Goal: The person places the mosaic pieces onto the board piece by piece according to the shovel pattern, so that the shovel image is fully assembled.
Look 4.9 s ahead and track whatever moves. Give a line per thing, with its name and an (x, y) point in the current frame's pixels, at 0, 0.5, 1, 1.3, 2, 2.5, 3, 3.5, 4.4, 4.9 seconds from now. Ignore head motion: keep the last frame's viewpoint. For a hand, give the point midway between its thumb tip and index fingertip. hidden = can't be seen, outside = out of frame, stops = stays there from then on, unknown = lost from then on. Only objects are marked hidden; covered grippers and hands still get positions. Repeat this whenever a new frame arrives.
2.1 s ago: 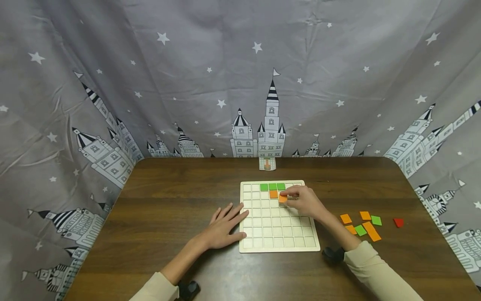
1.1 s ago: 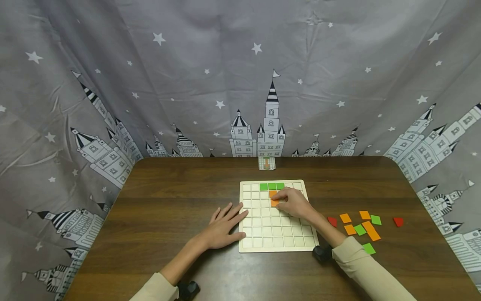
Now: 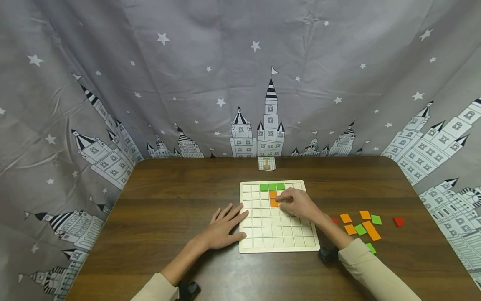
orange square tile: (346, 218) (346, 218) (346, 218) (346, 218) (345, 218) (346, 218) (338, 211) (309, 205) (278, 212) (275, 213)
right hand: (269, 202) (293, 195) (322, 197) (334, 205) (333, 216) (334, 218) (326, 212) (297, 205) (268, 211) (266, 211)

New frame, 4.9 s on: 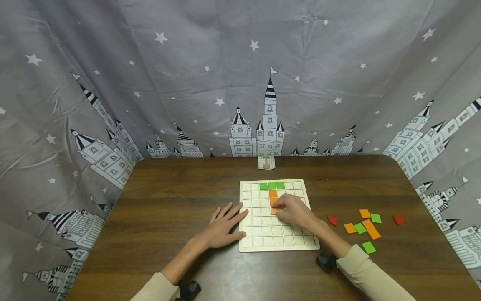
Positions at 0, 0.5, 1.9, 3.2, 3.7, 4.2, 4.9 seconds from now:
orange square tile: (374, 234) (374, 234) (374, 234) (374, 234) (373, 233) (373, 229) (348, 223)
right hand: (266, 209) (265, 210) (320, 204) (361, 230) (362, 230) (363, 228) (336, 222)

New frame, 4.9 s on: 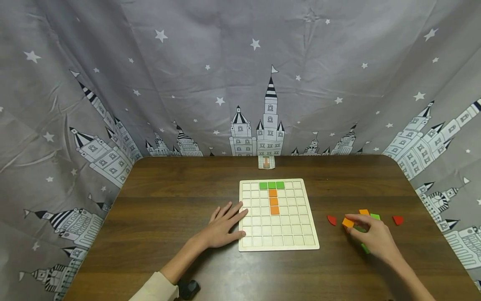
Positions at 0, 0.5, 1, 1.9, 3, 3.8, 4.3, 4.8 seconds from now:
orange square tile: (348, 223) (327, 217) (309, 216) (283, 218) (276, 220) stops
right hand: (336, 222) (316, 216) (299, 215) (273, 217) (267, 219) (271, 219) (299, 214) (327, 218)

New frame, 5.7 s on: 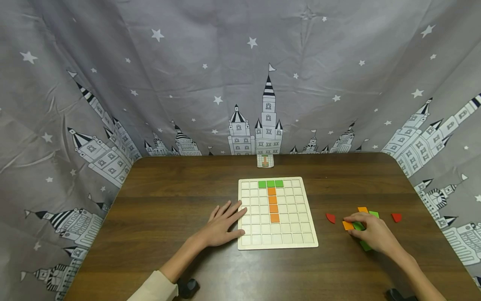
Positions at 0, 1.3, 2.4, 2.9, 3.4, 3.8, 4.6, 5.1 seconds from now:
orange square tile: (348, 226) (305, 215) (288, 218) stops
right hand: (336, 225) (293, 215) (276, 217) (274, 217) (273, 217) (274, 217) (301, 207) (337, 205)

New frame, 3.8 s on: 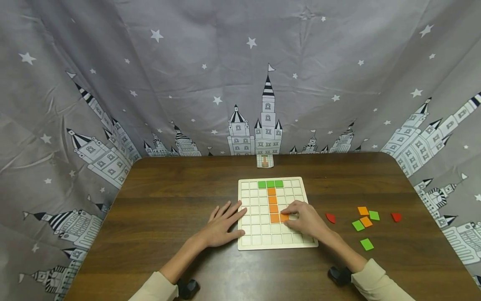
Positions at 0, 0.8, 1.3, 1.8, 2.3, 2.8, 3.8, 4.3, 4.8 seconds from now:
right hand: (274, 217) (301, 207) (337, 205) (352, 211) (353, 212) (352, 213) (353, 211) (353, 209) (350, 208)

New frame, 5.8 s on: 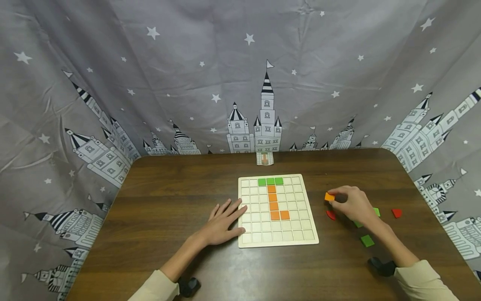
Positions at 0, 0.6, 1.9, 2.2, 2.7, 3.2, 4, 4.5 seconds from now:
orange square tile: (330, 197) (290, 204) (267, 216) stops
right hand: (321, 198) (281, 204) (257, 216) (256, 216) (256, 217) (261, 213) (331, 208) (354, 216)

